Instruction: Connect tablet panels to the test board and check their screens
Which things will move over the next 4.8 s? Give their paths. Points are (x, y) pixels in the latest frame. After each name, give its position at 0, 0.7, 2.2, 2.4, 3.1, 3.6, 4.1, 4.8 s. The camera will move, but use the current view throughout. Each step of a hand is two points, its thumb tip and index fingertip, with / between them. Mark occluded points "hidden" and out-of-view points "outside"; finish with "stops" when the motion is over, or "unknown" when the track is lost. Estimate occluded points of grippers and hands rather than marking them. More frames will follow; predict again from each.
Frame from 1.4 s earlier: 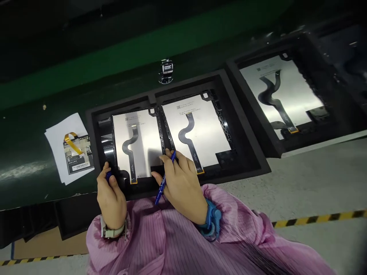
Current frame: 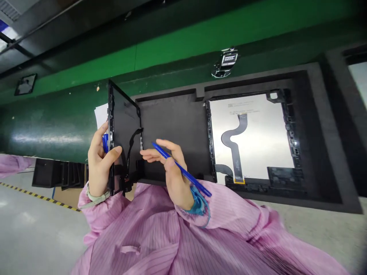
tablet panel with black flex cable: (124, 139) (122, 137) (162, 136) stops
tablet panel with black flex cable: (252, 140) (252, 140) (267, 124) (262, 121) (195, 128) (194, 128) (269, 126) (244, 136)
blue marker pen: (181, 170) (157, 171) outside hidden (280, 173) (310, 180) outside hidden
small blue pen cap: (106, 142) (101, 143) (201, 148) (244, 114) (195, 121) (197, 120) (218, 150) (246, 192)
left hand: (122, 146)/(109, 123) (114, 147)/(104, 126) (221, 144)/(204, 136) (273, 105)/(238, 86) (215, 122)/(208, 122) (216, 123)/(209, 121) unknown
right hand: (162, 159)/(153, 147) (133, 167)/(140, 172) (356, 183)/outside (330, 219)/(366, 189) (239, 159)/(243, 171) (260, 156)/(255, 168) (340, 179)/outside outside/(331, 215)

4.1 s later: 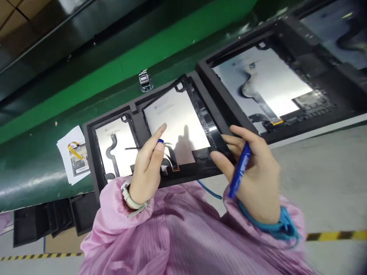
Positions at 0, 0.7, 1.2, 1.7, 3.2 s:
tablet panel with black flex cable: (179, 128) (172, 138) stops
blue marker pen: (240, 170) (241, 207) (184, 191) hidden hidden
small blue pen cap: (135, 161) (166, 185) (154, 195) hidden hidden
right hand: (210, 156)/(226, 129) (225, 183)/(194, 186) (166, 178)/(161, 179) unknown

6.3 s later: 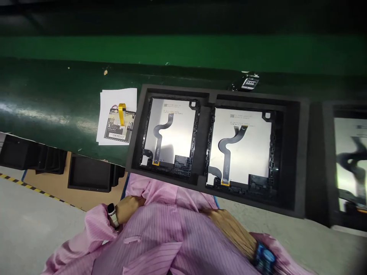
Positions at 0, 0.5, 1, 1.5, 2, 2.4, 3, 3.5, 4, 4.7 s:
left hand: (142, 207)/(143, 209) (102, 134)/(106, 124) (123, 90)/(129, 92) (130, 102)/(134, 107) (141, 118)/(139, 125) (143, 120)/(138, 127) (145, 121)/(139, 127) (146, 122)/(140, 128) (145, 122)/(142, 124) (127, 141)/(133, 131)

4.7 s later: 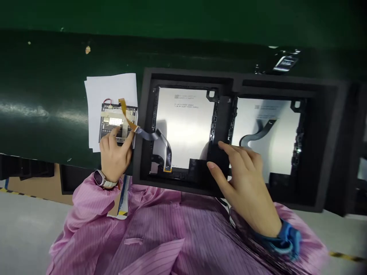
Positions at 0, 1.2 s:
tablet panel with black flex cable: (183, 131) (197, 145)
left hand: (126, 144)/(132, 130) (142, 163)/(150, 146)
right hand: (209, 164)/(215, 142) (203, 238)/(211, 171)

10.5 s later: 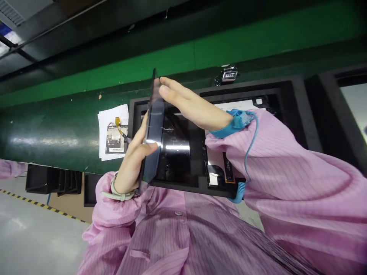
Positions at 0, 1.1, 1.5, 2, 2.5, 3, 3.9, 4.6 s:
tablet panel with black flex cable: (151, 131) (176, 139) (185, 143) (164, 143) (160, 141) stops
test board with orange flex cable: (116, 139) (116, 139) (116, 139) (116, 139) (116, 140) (115, 142) (115, 131) (115, 131)
left hand: (158, 141)/(157, 115) (125, 155)/(130, 144) (123, 154)/(128, 144) (122, 139)/(126, 132) (125, 137)/(129, 140) (126, 137)/(127, 134) (148, 158)/(148, 138) (134, 132)/(129, 131)
right hand: (157, 87)/(151, 87) (164, 94)/(164, 94) (183, 106)/(180, 101) (176, 122)/(178, 113) (133, 141)/(135, 140) (132, 139)/(133, 142) (174, 112)/(173, 108) (185, 90)/(185, 80)

